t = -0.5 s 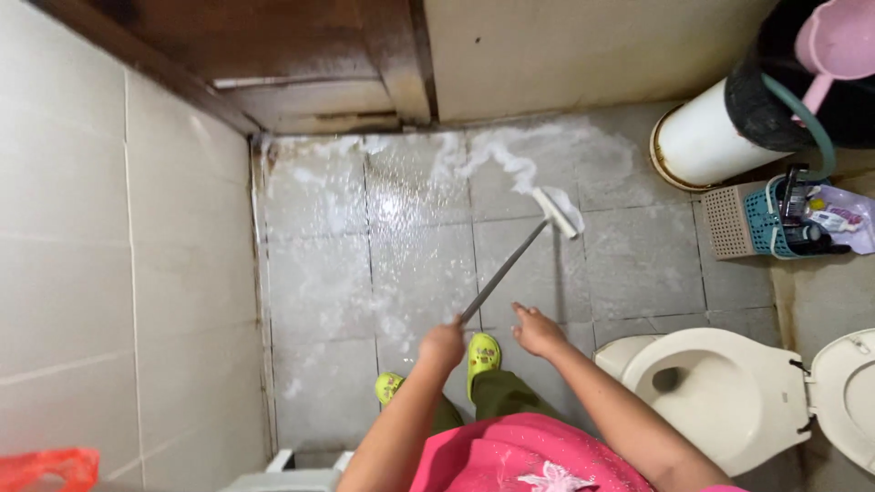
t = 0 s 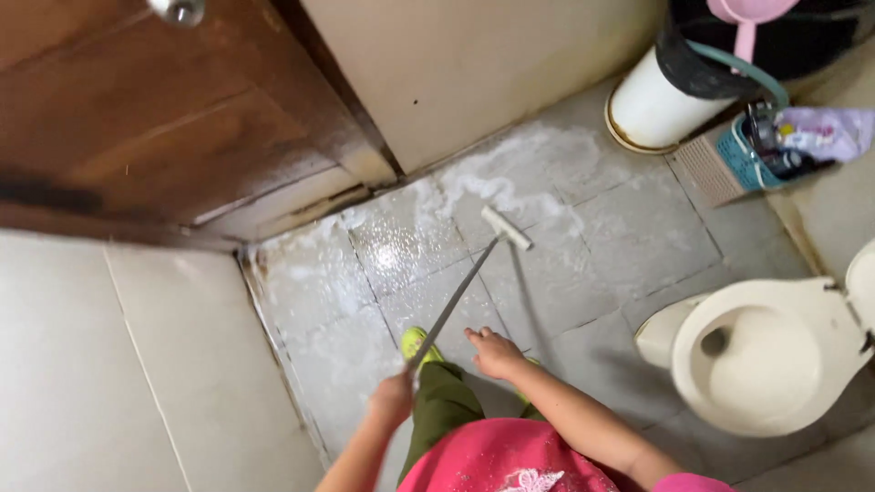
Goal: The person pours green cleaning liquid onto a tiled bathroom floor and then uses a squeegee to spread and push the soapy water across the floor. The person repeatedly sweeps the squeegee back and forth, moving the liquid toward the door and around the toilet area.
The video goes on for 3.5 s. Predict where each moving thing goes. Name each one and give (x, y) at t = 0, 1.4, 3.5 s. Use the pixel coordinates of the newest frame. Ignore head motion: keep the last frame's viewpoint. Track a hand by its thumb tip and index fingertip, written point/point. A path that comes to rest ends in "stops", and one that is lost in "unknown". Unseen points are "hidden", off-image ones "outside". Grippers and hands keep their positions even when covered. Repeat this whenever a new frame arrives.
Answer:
long-handled floor squeegee: (473, 272) (671, 180) (685, 43)
left hand: (410, 383)/(412, 357) (586, 271)/(593, 244) (706, 103)/(697, 88)
right hand: (473, 356)/(466, 328) (592, 240)/(580, 235) (768, 102)/(775, 117)

